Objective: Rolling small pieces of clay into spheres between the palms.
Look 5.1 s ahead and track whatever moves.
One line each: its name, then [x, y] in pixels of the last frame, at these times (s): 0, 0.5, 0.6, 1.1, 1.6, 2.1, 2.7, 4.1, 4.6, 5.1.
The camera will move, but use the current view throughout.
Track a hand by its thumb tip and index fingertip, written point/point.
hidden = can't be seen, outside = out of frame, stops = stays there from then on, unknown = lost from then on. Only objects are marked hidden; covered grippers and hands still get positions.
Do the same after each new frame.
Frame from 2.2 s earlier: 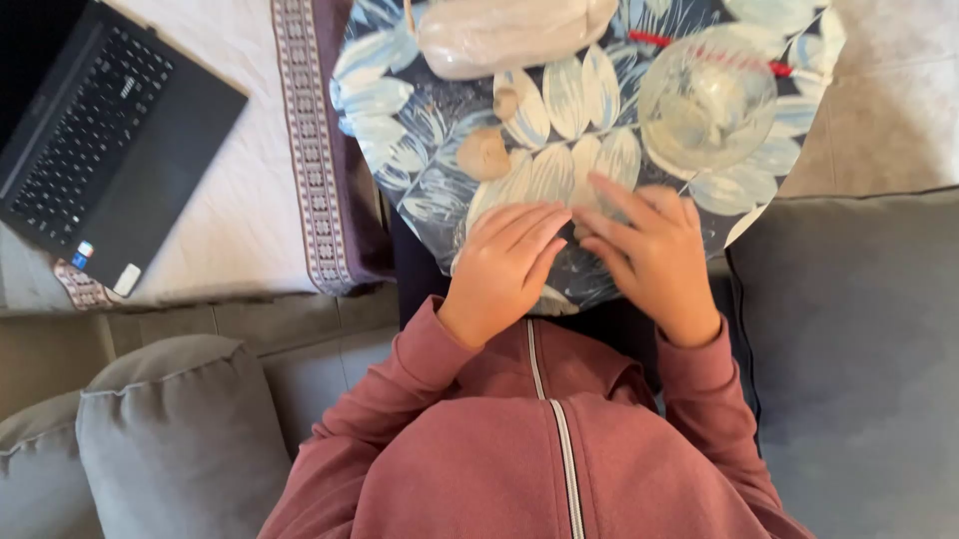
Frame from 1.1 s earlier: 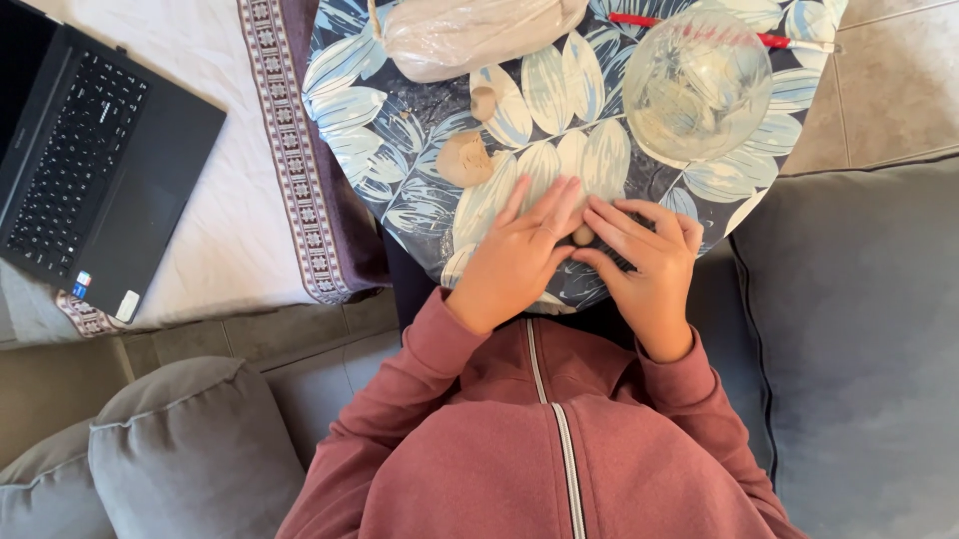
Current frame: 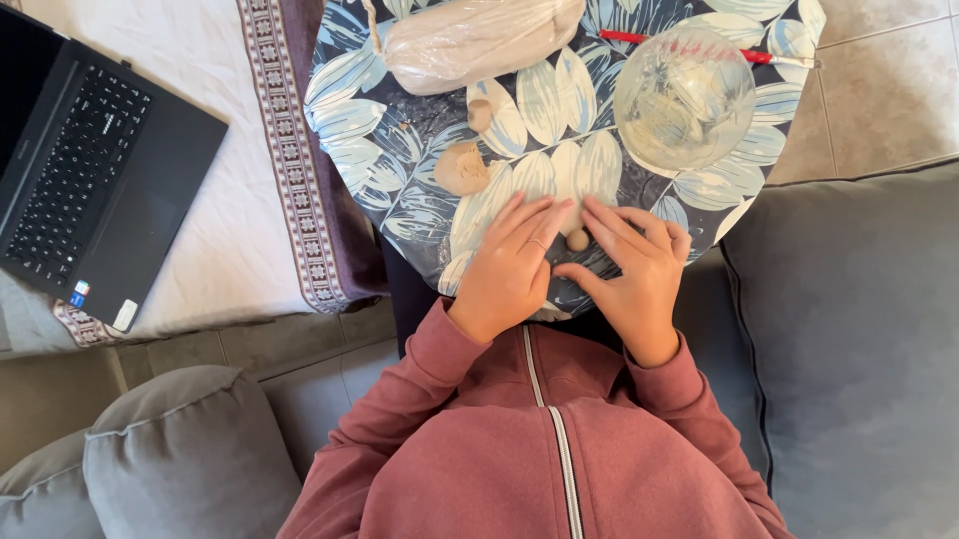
left hand: [535, 243]/[573, 194] [523, 239]/[543, 185] [522, 243]/[557, 201] [577, 257]/[594, 233] [584, 251]/[587, 223] [586, 251]/[577, 214] [578, 245]/[574, 216] [573, 250]/[578, 223] [562, 251]/[568, 224] [547, 244]/[561, 206]
right hand: [544, 258]/[576, 209] [553, 253]/[576, 217] [571, 254]/[589, 221] [582, 272]/[584, 236] [581, 279]/[586, 232] [585, 274]/[585, 234] [583, 258]/[589, 219] [582, 248]/[578, 221] [582, 255]/[580, 227] [587, 260]/[590, 233]

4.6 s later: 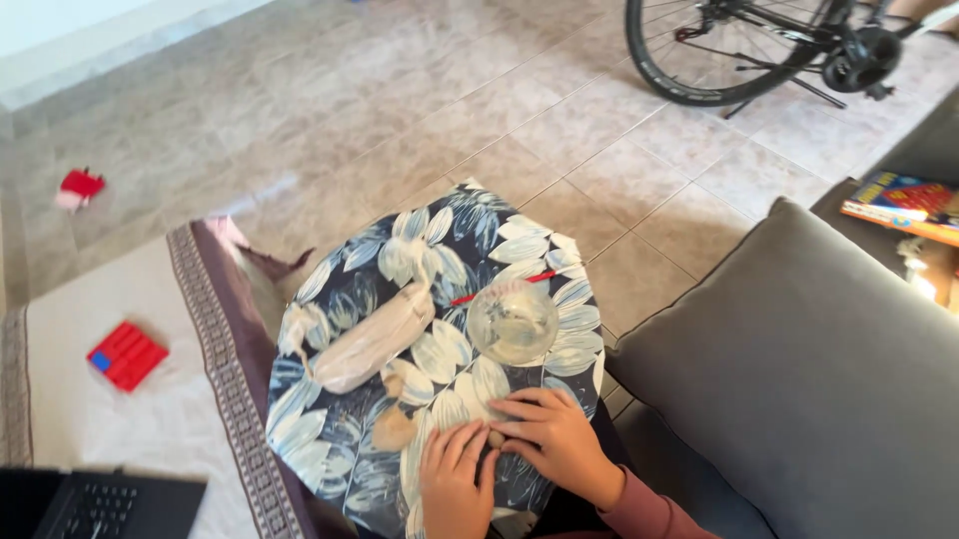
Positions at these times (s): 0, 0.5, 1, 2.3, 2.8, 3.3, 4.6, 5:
left hand: [497, 455]/[489, 430] [495, 458]/[488, 420] [494, 459]/[495, 428] [497, 462]/[491, 431] [498, 462]/[490, 439] [475, 451]/[472, 440] [424, 423]/[380, 393] [423, 425]/[370, 394]
right hand: [504, 449]/[491, 427] [508, 452]/[500, 429] [507, 453]/[498, 432] [506, 449]/[496, 425] [496, 464]/[481, 431] [492, 450]/[475, 430] [393, 373]/[386, 375] [398, 385]/[387, 370]

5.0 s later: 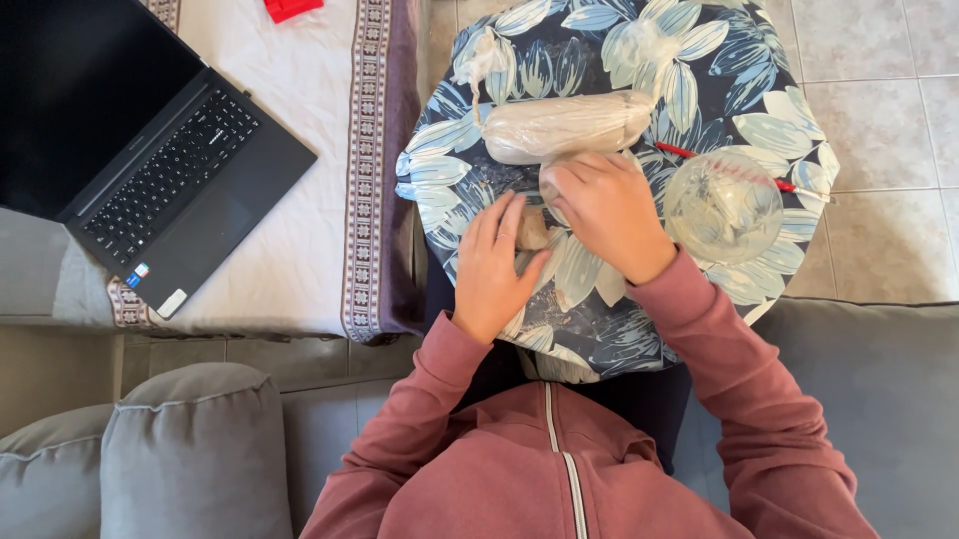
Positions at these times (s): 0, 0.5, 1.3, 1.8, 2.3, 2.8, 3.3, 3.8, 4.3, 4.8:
small rough clay lump: [548, 187] [538, 244] [515, 235] [515, 234] [515, 233] [515, 233] [516, 234] [516, 237] [520, 251] [520, 259]
left hand: [547, 251]/[522, 192] [551, 256]/[542, 223] [528, 242]/[512, 218] [527, 241]/[511, 217] [527, 246]/[513, 219] [526, 245]/[512, 218] [527, 247]/[511, 220] [527, 245]/[511, 219] [533, 260]/[519, 240] [518, 256]/[521, 247]
right hand: [550, 199]/[549, 178] [535, 244]/[540, 231] [554, 202]/[567, 150] [573, 192]/[593, 166] [563, 150]/[565, 131] [561, 145]/[561, 139] [560, 159]/[563, 167] [539, 205]/[557, 164] [528, 268]/[529, 229] [518, 268]/[541, 257]

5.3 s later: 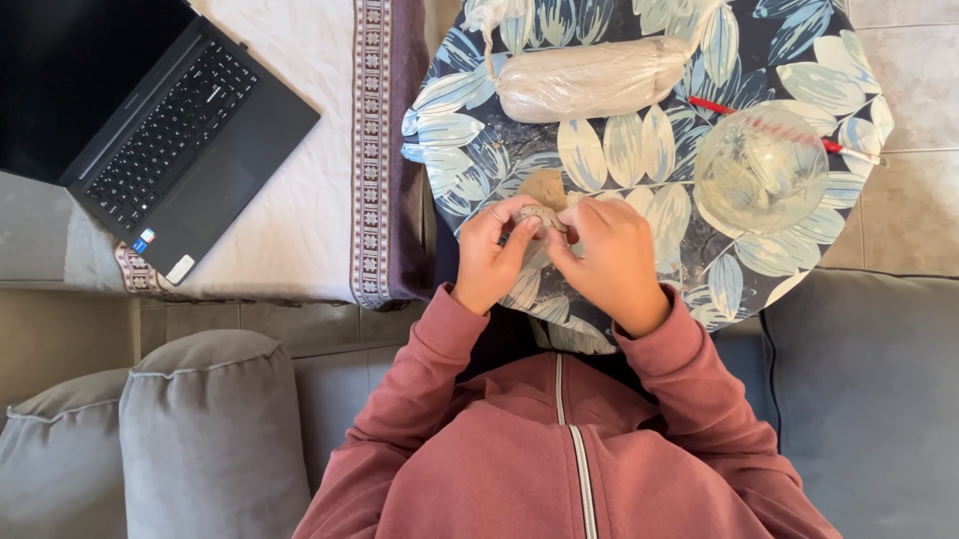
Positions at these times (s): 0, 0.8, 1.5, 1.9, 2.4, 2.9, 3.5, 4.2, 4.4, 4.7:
small rough clay lump: [536, 219] [597, 184] [650, 239] [651, 244] [617, 191] [614, 174] [610, 153] stops
small grey-beige clay piece: hidden [724, 247] [663, 243] [673, 249] [708, 221] [658, 243] hidden hidden hidden hidden
left hand: [535, 218]/[540, 208] [609, 187]/[618, 169] [650, 249]/[659, 227] [650, 253]/[659, 235] [619, 191]/[625, 177] [653, 183]/[682, 136] [656, 252]/[705, 254] [527, 188]/[555, 247] [583, 222]/[585, 267] [721, 356]/[742, 235]
right hand: [550, 224]/[565, 228] [749, 261]/[721, 231] [650, 253]/[657, 229] [667, 244]/[655, 249] [743, 228]/[698, 219] [662, 259]/[643, 211] [626, 270]/[621, 280] [603, 299]/[580, 257] [674, 269]/[623, 198] [710, 237]/[666, 193]

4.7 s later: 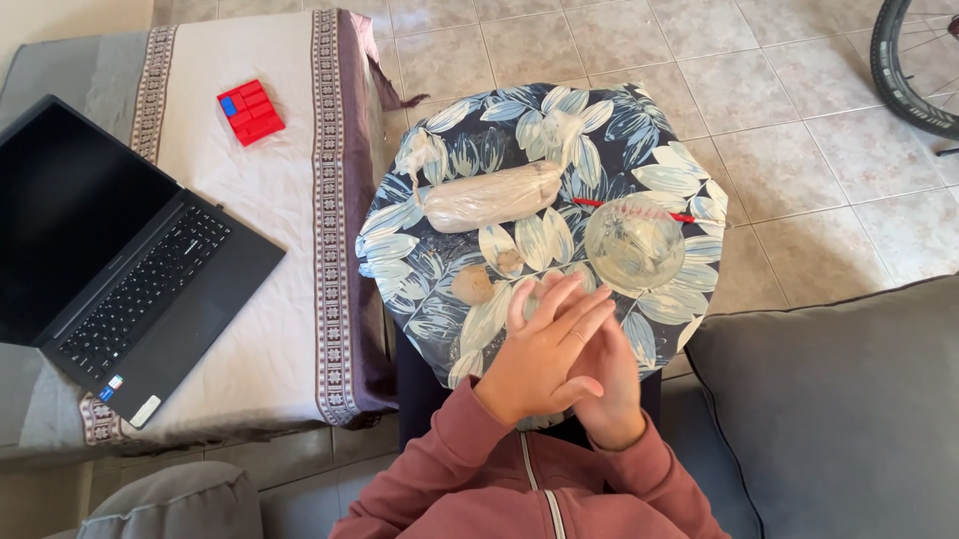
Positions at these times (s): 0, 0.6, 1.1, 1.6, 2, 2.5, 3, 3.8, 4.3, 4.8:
small grey-beige clay piece: hidden hidden hidden [605, 324] [596, 320] [584, 316] [572, 312] [556, 319] [544, 322] [532, 325]
left hand: [609, 388]/[610, 301] [587, 362]/[570, 308] [575, 313]/[564, 319] [599, 332]/[613, 309] [617, 388]/[625, 317] [508, 340]/[519, 274] [491, 309]/[533, 275] [494, 305]/[542, 284] [498, 300]/[527, 283] [491, 290]/[543, 273]
right hand: [599, 311]/[562, 285] [587, 340]/[563, 347] [623, 342]/[599, 350] [620, 326]/[589, 314] [628, 336]/[604, 314] [578, 337]/[560, 357] [602, 292]/[543, 291] [549, 327]/[537, 329] [526, 341]/[519, 320] [523, 348]/[523, 307]

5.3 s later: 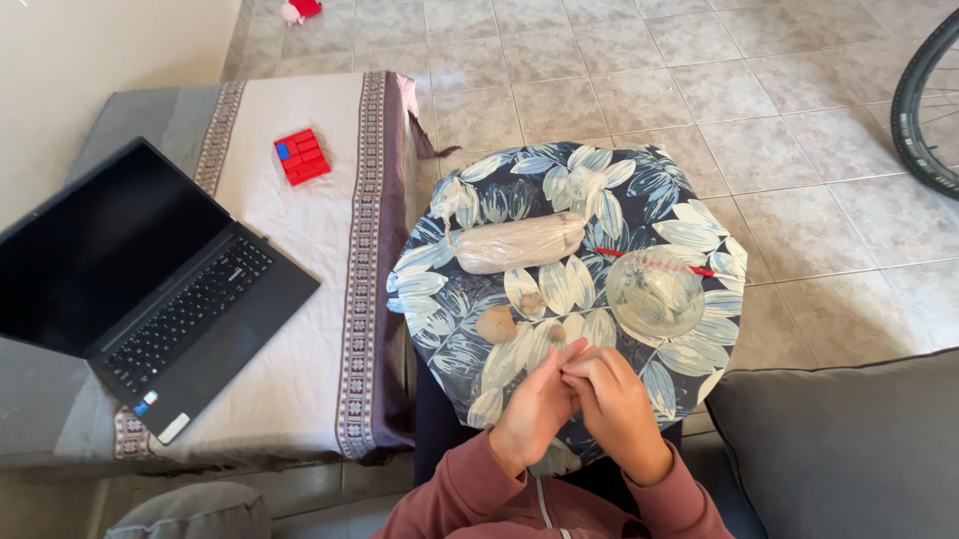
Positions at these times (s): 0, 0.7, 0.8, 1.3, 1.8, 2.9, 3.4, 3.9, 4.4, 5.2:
small grey-beige clay piece: [570, 372] [588, 373] [584, 370] [587, 372] [590, 373] hidden hidden [596, 373] [573, 359] [568, 387]
left hand: [549, 349]/[591, 345] [576, 360]/[598, 361] [574, 358]/[596, 354] [587, 372]/[597, 362] [581, 370]/[601, 364] [588, 382]/[587, 376] [565, 365]/[579, 356] [558, 392]/[582, 379] [530, 352]/[565, 337] [516, 349]/[552, 331]
right hand: [569, 379]/[569, 373] [583, 374]/[587, 357] [570, 397]/[579, 351] [573, 390]/[577, 377] [578, 387]/[581, 358] [571, 376]/[566, 347] [569, 369]/[581, 346] [594, 368]/[590, 353] [578, 376]/[567, 341] [569, 391]/[565, 367]

